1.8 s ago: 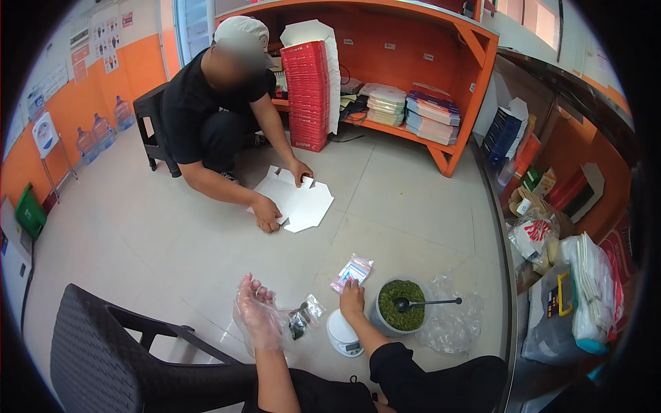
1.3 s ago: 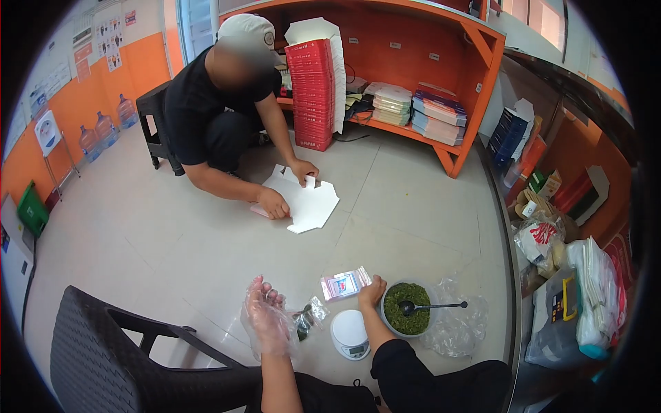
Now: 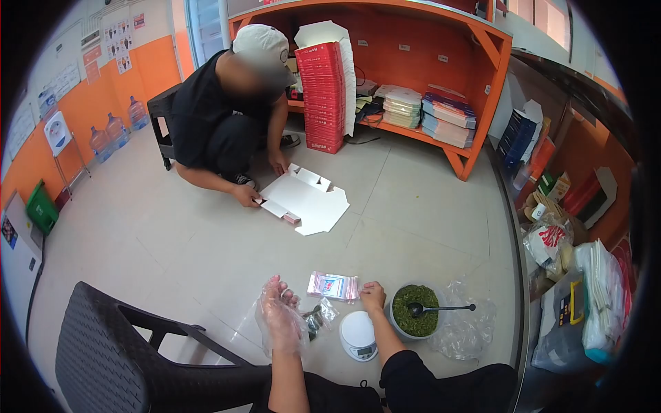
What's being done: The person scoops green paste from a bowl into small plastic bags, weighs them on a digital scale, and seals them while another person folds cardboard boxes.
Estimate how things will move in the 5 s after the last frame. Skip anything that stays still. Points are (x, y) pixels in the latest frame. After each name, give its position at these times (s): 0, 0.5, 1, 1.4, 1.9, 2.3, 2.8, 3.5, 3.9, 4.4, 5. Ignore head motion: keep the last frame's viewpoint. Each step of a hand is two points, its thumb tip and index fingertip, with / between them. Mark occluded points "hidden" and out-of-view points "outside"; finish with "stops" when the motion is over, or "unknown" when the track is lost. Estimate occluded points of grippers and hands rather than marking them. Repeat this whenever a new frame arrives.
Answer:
small clear zip bag: hidden (386, 283) (451, 295) (419, 313) (417, 314) (415, 310) (409, 317) (408, 310) (414, 316) (394, 320) (431, 337)
left hand: (273, 281)/(276, 277) (362, 298)/(345, 289) (362, 306)/(344, 293) (403, 318)/(397, 298) (413, 324)/(414, 322) (409, 328)/(407, 327) (408, 324)/(400, 319) (392, 309)/(386, 302) (390, 315)/(387, 309) (389, 319)/(390, 312) (439, 364)/(447, 321)
right hand: (361, 290)/(364, 287) (396, 296)/(394, 287) (455, 304)/(454, 299) (434, 321)/(429, 321) (412, 328)/(417, 332) (415, 325)/(417, 328) (412, 331)/(418, 335) (424, 312)/(417, 313) (445, 303)/(441, 305) (410, 329)/(420, 320) (439, 338)/(447, 334)

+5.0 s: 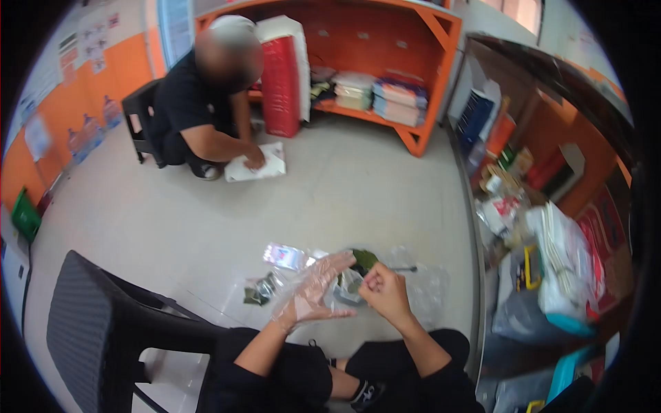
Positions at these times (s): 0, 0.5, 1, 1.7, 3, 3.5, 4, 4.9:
small clear zip bag: (349, 283) (338, 261) (314, 257) (310, 253) (309, 260) (319, 260) (341, 261) (365, 260)
black long-handled spoon: (393, 269) (385, 269) (386, 271) (388, 274) (385, 280) (385, 282) (398, 273) (408, 264)
left hand: (356, 308)/(356, 265) (353, 261)/(346, 241) (321, 250)/(314, 234) (324, 251)/(316, 233) (324, 257)/(313, 239) (330, 260)/(320, 240) (350, 268)/(345, 244) (375, 263)/(367, 246)
right hand: (362, 287)/(369, 283) (421, 264)/(427, 267) (393, 268)/(393, 268) (407, 264)/(404, 271) (398, 279)/(394, 278) (399, 280)/(394, 280) (415, 274)/(409, 275) (430, 267)/(423, 266)

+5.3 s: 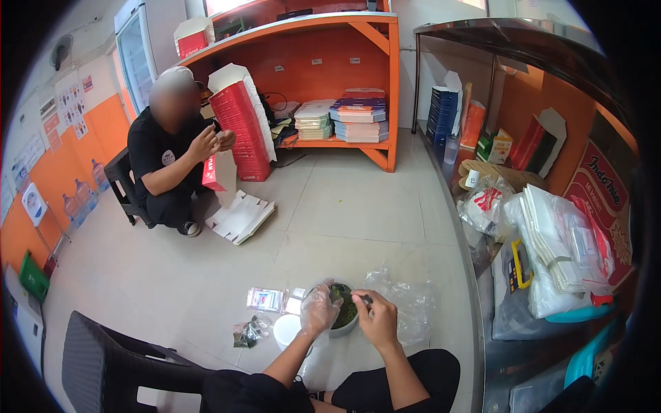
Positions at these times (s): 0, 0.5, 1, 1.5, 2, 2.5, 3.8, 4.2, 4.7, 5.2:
small clear zip bag: (333, 297) (330, 298) (328, 295) (293, 308) (267, 307) (260, 316) (259, 327) (259, 327) (264, 329) (249, 309)
black long-handled spoon: (352, 294) (343, 304) (343, 302) (352, 312) (361, 313) stops
left hand: (341, 300)/(331, 280) (336, 300)/(326, 280) (335, 295)/(324, 276) (299, 305)/(287, 284) (291, 312)/(270, 285) (224, 303)/(198, 288) (227, 298)/(207, 290) (226, 299)/(206, 291) (240, 302)/(226, 291) (261, 308)/(282, 296)
right hand: (356, 297)/(356, 293) (346, 316)/(345, 309) (352, 314)/(351, 307) (361, 316)/(365, 314) (281, 317)/(288, 311) (286, 317)/(290, 316) (309, 367)/(309, 372) (303, 369)/(304, 371) (289, 339)/(295, 339) (294, 304)/(294, 301)

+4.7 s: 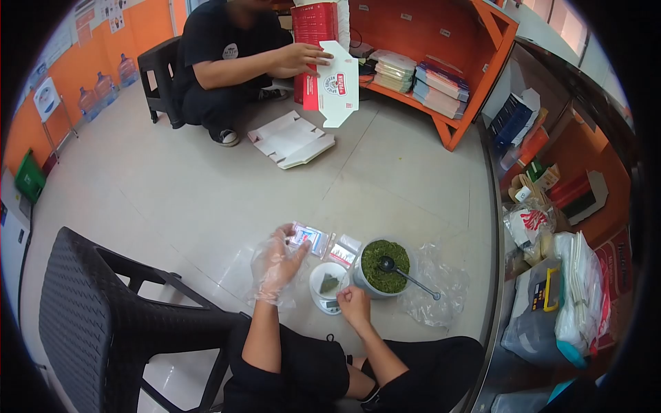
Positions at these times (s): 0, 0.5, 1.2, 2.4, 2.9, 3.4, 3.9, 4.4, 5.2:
small clear zip bag: (332, 283) (401, 275) (400, 269) (390, 273) (387, 273) (389, 278) (388, 279) (385, 280) (374, 271)
left hand: (305, 243)/(287, 225) (368, 265)/(378, 252) (381, 274)/(379, 259) (365, 261)/(369, 258) (365, 258)/(366, 258) (371, 261)/(371, 262) (376, 266)/(374, 266) (376, 271)/(372, 273) (361, 258)/(360, 259)
right hand: (337, 294)/(342, 294) (402, 267)/(401, 263) (390, 273)/(406, 239) (397, 262)/(395, 261) (391, 265)/(391, 265) (389, 267)/(390, 264) (382, 270)/(382, 267) (385, 270)/(388, 268) (389, 272)/(391, 271)

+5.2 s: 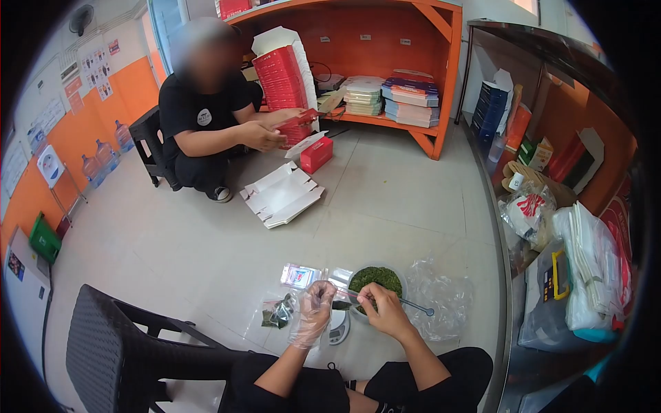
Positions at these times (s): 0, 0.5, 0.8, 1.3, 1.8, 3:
small clear zip bag: (343, 299) (343, 306) (262, 297) (247, 298) (247, 298) hidden
left hand: (333, 289)/(333, 290) (341, 296)/(341, 296) (259, 268)/(263, 270) (207, 279)/(212, 274) (214, 276)/(219, 272) (253, 271)/(256, 269)
right hand: (360, 298)/(364, 297) (357, 304)/(363, 305) (345, 318)/(348, 319) (323, 290)/(321, 288) (334, 284)/(333, 285) (335, 271)/(334, 270)

